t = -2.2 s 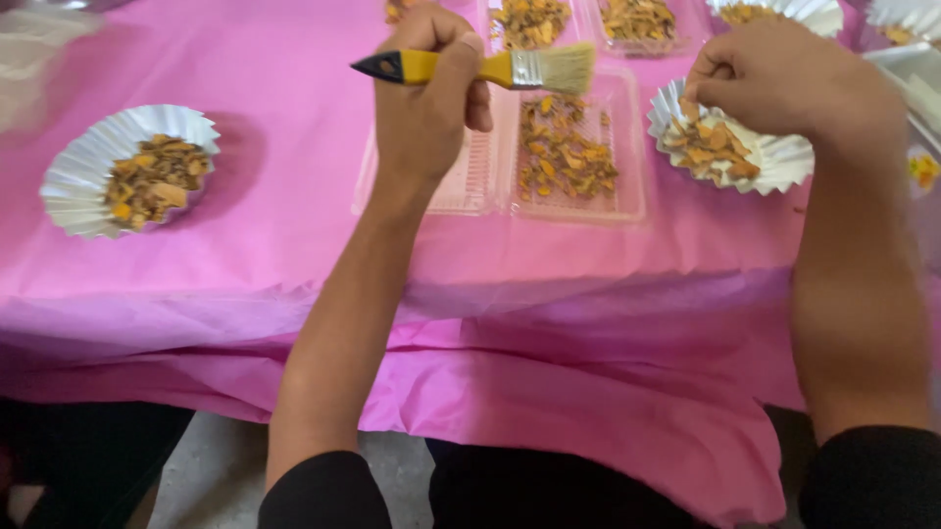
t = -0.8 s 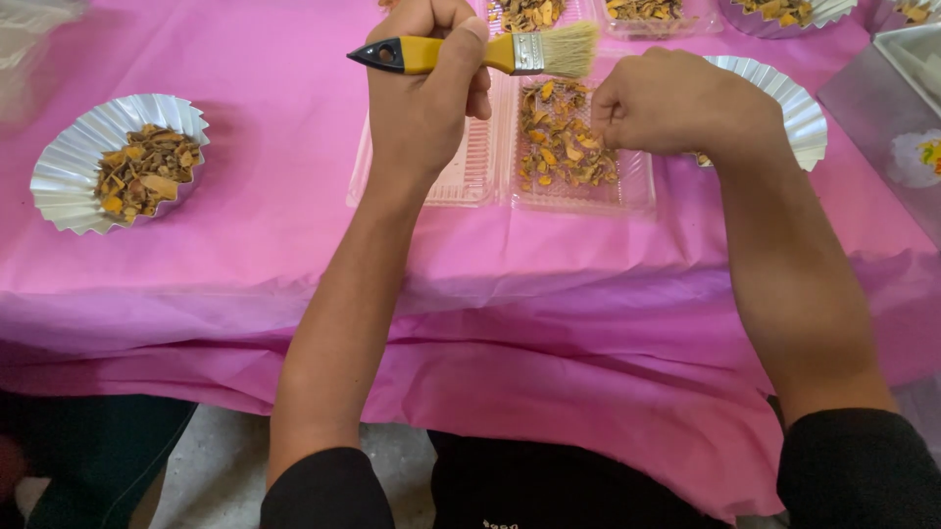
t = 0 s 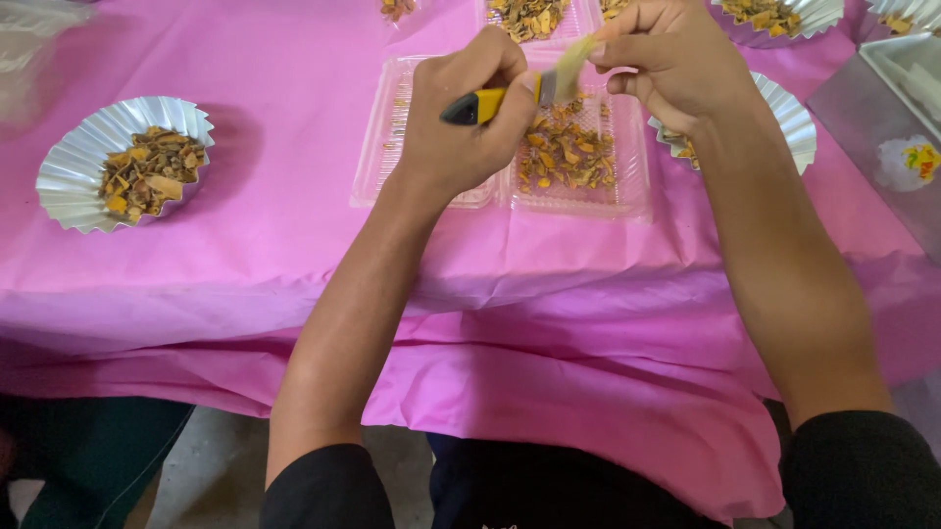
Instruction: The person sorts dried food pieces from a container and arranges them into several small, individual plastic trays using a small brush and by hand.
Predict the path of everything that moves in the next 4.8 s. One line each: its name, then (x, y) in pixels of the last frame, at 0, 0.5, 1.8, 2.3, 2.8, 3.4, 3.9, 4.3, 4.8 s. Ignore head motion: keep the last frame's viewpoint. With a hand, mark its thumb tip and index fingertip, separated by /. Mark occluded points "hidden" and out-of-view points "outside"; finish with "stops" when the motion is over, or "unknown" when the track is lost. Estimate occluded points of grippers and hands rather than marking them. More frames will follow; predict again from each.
yellow-handled brush: (520, 91) (516, 62) (493, 55) (498, 81) (496, 53) (508, 73) (512, 101) (517, 72) (501, 93)
yellowish dried food slice: (595, 49) (602, 15) (596, 14) (613, 10) hidden hidden hidden hidden hidden
small brown dried food piece: hidden hidden hidden hidden hidden hidden (587, 65) (588, 55) (589, 45)
left hand: (518, 75)/(507, 92) (519, 56)/(511, 75) (498, 46)/(493, 63) (501, 64)/(492, 83) (496, 46)/(492, 60) (512, 60)/(509, 77) (516, 91)/(506, 104) (516, 73)/(510, 91) (509, 75)/(499, 90)
right hand: (588, 56)/(601, 49) (594, 34)/(605, 31) (593, 28)/(601, 28) (620, 30)/(628, 43) (684, 80)/(701, 82) (603, 117)/(588, 121) (583, 63)/(585, 60) (586, 54)/(587, 47) (592, 35)/(588, 37)

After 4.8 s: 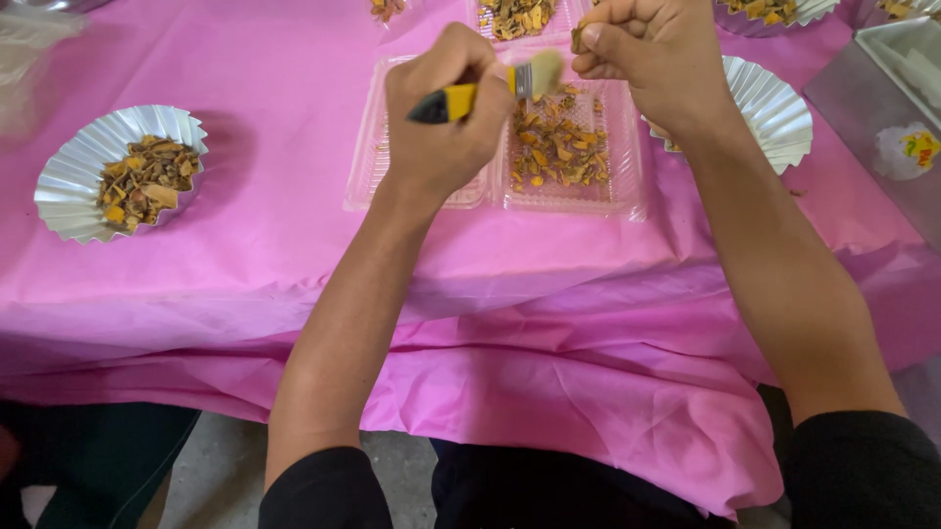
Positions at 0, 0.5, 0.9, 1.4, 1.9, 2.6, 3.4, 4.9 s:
yellow-handled brush: (490, 93) (491, 90) (488, 81) (489, 72) (493, 78) (492, 50) (514, 73) (532, 71)
orange dried food slice: hidden hidden hidden hidden hidden (589, 57) (596, 26) (599, 26)
left hand: (497, 74)/(487, 89) (489, 71)/(483, 87) (489, 60)/(485, 80) (492, 56)/(483, 75) (501, 60)/(490, 83) (495, 23)/(499, 40) (511, 61)/(516, 77) (544, 74)/(556, 62)
right hand: (582, 30)/(578, 32) (589, 23)/(583, 28) (662, 65)/(650, 76) (607, 111)/(598, 116) (596, 129)/(587, 135) (593, 62)/(590, 50) (591, 30)/(592, 34) (597, 33)/(593, 38)

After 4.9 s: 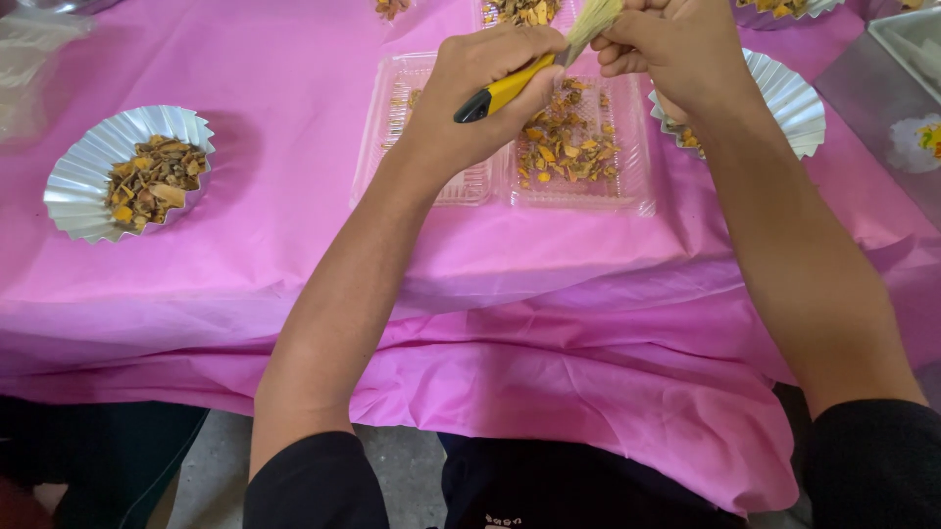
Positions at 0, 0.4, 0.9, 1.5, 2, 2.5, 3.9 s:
yellow-handled brush: (543, 66) (523, 55) (504, 66) (518, 68) (505, 63) (513, 63) (515, 61)
orange dried food slice: (609, 21) (591, 33) (598, 16) (606, 14) (595, 39) (602, 22) (599, 32)
left hand: (555, 69)/(567, 56) (545, 51)/(559, 41) (526, 48)/(536, 58) (547, 50)/(557, 46) (533, 41)/(542, 43) (539, 49)/(548, 46) (540, 50)/(552, 45)
right hand: (607, 28)/(603, 33) (595, 26)/(597, 25) (605, 14)/(608, 8) (604, 16)/(601, 1) (587, 48)/(582, 34) (589, 34)/(586, 21) (587, 39)/(585, 21)

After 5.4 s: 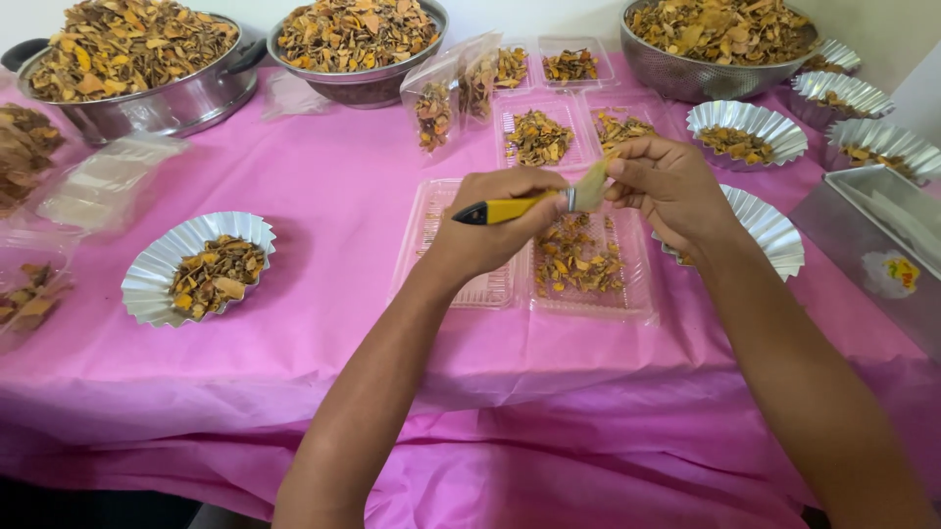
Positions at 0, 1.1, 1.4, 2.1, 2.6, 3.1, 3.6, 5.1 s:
yellow-handled brush: (534, 204) (524, 200) (520, 188) (523, 189) (524, 207) (526, 189) (518, 202) (509, 195)
left hand: (560, 197)/(569, 191) (550, 187)/(559, 182) (546, 180)/(555, 172) (548, 184)/(557, 175) (549, 195)/(555, 202) (551, 182)/(559, 180) (543, 192)/(549, 199) (532, 182)/(539, 190)
right hand: (607, 169)/(609, 160) (598, 171)/(598, 164) (596, 169)/(600, 163) (594, 165)/(599, 159) (594, 167)/(601, 160) (595, 166)/(600, 165) (587, 178)/(586, 164) (600, 164)/(594, 150)

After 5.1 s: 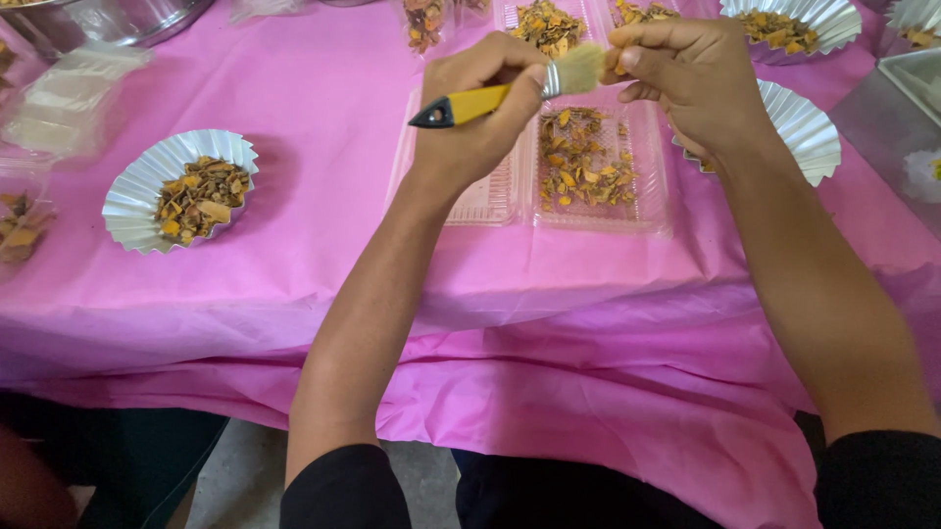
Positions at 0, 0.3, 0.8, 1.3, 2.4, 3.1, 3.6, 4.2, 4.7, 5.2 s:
yellow-handled brush: (510, 93) (535, 94) (525, 89) (514, 91) (511, 81) (512, 82) (518, 97) (548, 114) (549, 100) (537, 85)
brown-orange dried food piece: hidden hidden hidden hidden hidden hidden (601, 92) (608, 69) (616, 63) (611, 62)
left hand: (538, 75)/(546, 85) (558, 75)/(570, 71) (552, 73)/(561, 70) (540, 80)/(553, 77) (542, 55)/(546, 60) (542, 59)/(546, 67) (545, 73)/(551, 76) (566, 94)/(566, 106) (569, 88)/(571, 91) (553, 75)/(569, 78)
right hand: (617, 56)/(610, 39) (615, 60)/(608, 36) (608, 76)/(606, 57) (613, 73)/(614, 56) (596, 148)/(578, 147) (593, 164)/(581, 163) (606, 97)/(604, 94) (613, 73)/(611, 73) (611, 74)/(613, 67) (613, 68)/(615, 64)

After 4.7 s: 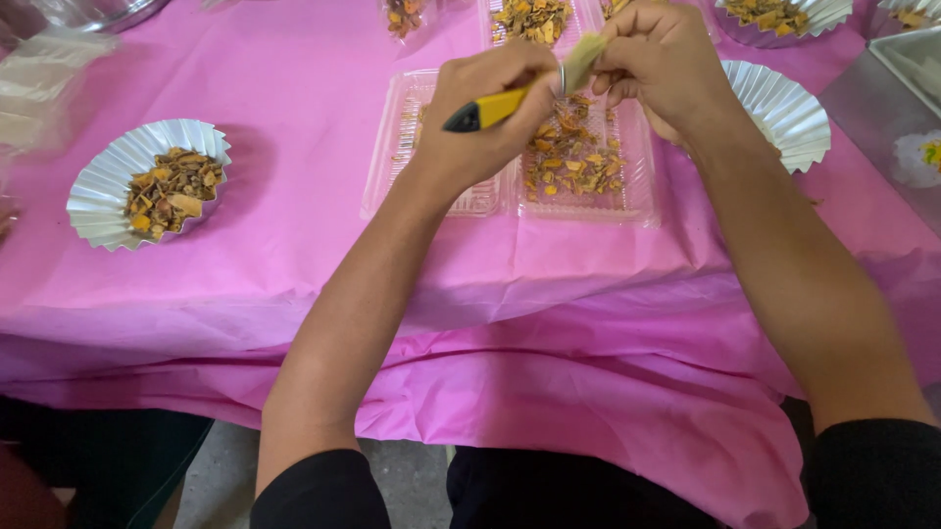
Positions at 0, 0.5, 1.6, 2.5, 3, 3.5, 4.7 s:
yellow-handled brush: (528, 93) (514, 77) (485, 85) (497, 88) (501, 96) (504, 95) (510, 90)
left hand: (547, 80)/(550, 83) (531, 66)/(547, 69) (516, 60)/(522, 75) (513, 69)/(517, 80) (514, 78)/(517, 89) (518, 82)/(519, 95) (527, 76)/(537, 82)
right hand: (593, 65)/(596, 57) (596, 58)/(597, 54) (598, 53)/(605, 39) (704, 56)/(718, 67) (553, 156)/(541, 152) (550, 155)/(560, 154) (582, 63)/(589, 60)

